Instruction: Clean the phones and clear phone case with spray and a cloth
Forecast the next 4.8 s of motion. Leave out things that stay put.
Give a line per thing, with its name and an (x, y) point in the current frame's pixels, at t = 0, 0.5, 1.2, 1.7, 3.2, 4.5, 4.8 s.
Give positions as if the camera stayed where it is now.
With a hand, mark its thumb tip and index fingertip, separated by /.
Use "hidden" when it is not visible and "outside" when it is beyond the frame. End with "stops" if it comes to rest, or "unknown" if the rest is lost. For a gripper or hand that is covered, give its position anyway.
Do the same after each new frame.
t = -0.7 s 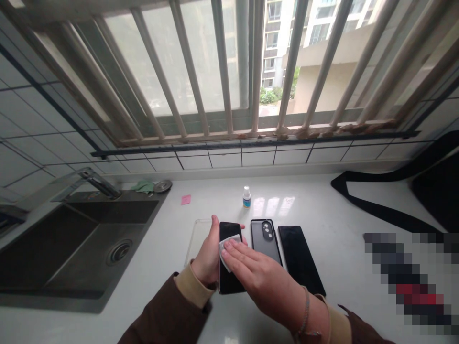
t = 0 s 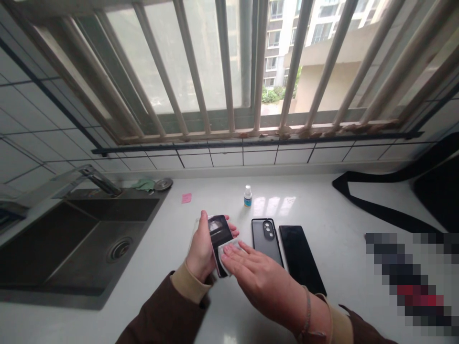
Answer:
lavender smartphone: (223, 246) (231, 255) (216, 242) (223, 246) (223, 223) (232, 228) (233, 228)
small gray cleaning cloth: (228, 256) (229, 246) (228, 252) (220, 259) (251, 231) stops
left hand: (206, 213)/(228, 219) (219, 216)/(239, 225) (197, 213)/(220, 215) (208, 215)/(228, 220) (221, 215)/(220, 214) (223, 214)/(232, 210) (223, 216)/(241, 215)
right hand: (241, 270)/(221, 261) (230, 277)/(221, 249) (236, 272)/(224, 250) (230, 285)/(213, 263) (253, 242)/(248, 226) (253, 229)/(246, 224) (253, 231)/(244, 222)

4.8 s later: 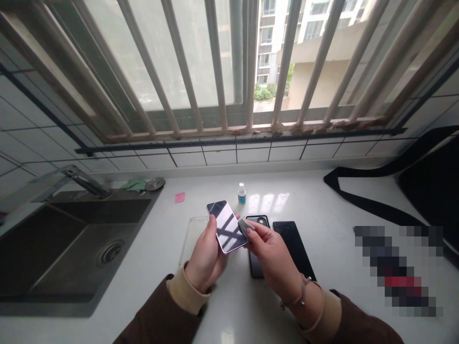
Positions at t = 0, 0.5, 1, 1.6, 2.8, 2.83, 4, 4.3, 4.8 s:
lavender smartphone: (227, 226) (237, 232) (243, 250) (240, 247) (223, 225) (221, 225) (222, 227) (222, 228) (226, 223)
small gray cleaning cloth: (246, 228) (253, 222) (255, 214) (258, 221) (227, 236) (224, 240) (240, 217) (217, 249) (238, 223)
left hand: (216, 214)/(235, 213) (225, 218)/(248, 220) (234, 225)/(257, 255) (233, 224)/(253, 251) (222, 216)/(231, 218) (222, 216)/(230, 218) unknown
right hand: (246, 229)/(238, 220) (254, 226)/(246, 216) (259, 221)/(251, 211) (259, 225)/(249, 213) (239, 261)/(222, 256) (239, 263)/(221, 258) (250, 242)/(235, 225) (236, 271)/(214, 264) (249, 242)/(235, 226)

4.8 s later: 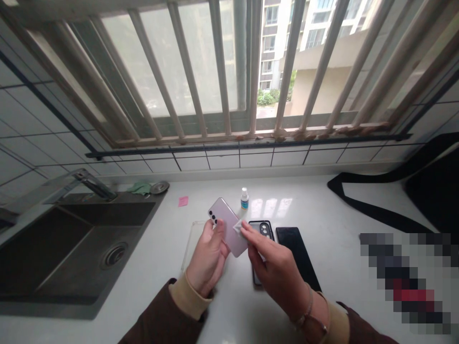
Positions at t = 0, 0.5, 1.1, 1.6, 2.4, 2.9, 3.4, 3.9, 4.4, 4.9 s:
lavender smartphone: (228, 227) (225, 247) (232, 253) (235, 260) (230, 252) (229, 250) (209, 238) (209, 234) (183, 227) (194, 236)
small gray cleaning cloth: (240, 227) (237, 238) (232, 234) (235, 229) (229, 245) (235, 237) (224, 250) (234, 256) (234, 258) (233, 261)
left hand: (224, 221)/(228, 216) (206, 222)/(232, 220) (219, 221)/(231, 214) (228, 224)/(241, 216) (221, 219)/(231, 212) (216, 220)/(228, 212) (186, 216)/(196, 207) (195, 217)/(190, 211) (186, 205)/(174, 195) (208, 220)/(195, 211)
right hand: (252, 247)/(237, 231) (245, 251)/(233, 236) (224, 282)/(223, 240) (229, 274)/(226, 238) (226, 274)/(219, 246) (234, 261)/(228, 237) (233, 267)/(221, 254) (234, 251)/(228, 242) (238, 253)/(231, 244) (238, 262)/(228, 251)

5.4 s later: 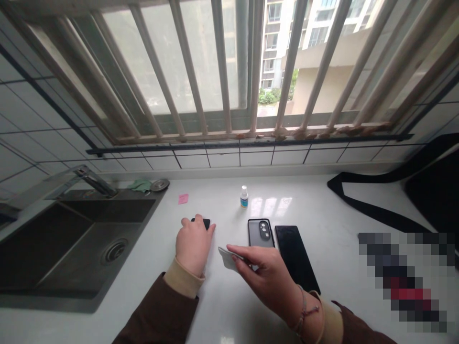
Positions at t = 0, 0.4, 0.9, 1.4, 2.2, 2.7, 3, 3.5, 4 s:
small gray cleaning cloth: (230, 259) (231, 258) (230, 259) (240, 247) (243, 243) (242, 238) (241, 240) (242, 244) (258, 228)
left hand: (212, 224)/(201, 222) (207, 236)/(189, 232) (210, 234)/(196, 236) (239, 230)/(242, 233) (238, 230)/(239, 240) (237, 229)/(240, 237) (234, 228)/(238, 237) (240, 233)/(241, 241) (243, 235)/(241, 244)
right hand: (236, 261)/(226, 249) (236, 260)/(226, 248) (235, 261)/(225, 250) (244, 236)/(236, 231) (245, 234)/(245, 244) (245, 234)/(243, 233) (249, 232)/(244, 234) (247, 234)/(244, 241) (262, 219)/(258, 223)

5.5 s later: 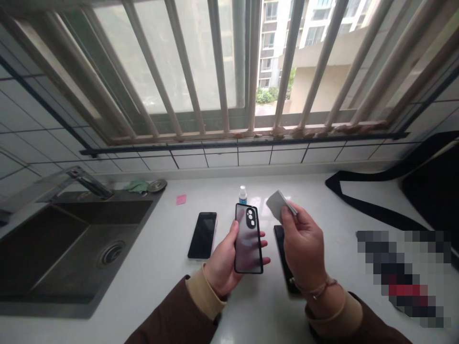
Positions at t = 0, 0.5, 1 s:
small gray cleaning cloth: (280, 205) (240, 234) (246, 227)
right hand: (278, 214)/(274, 204) (250, 246)/(232, 234) (253, 241)/(235, 228)

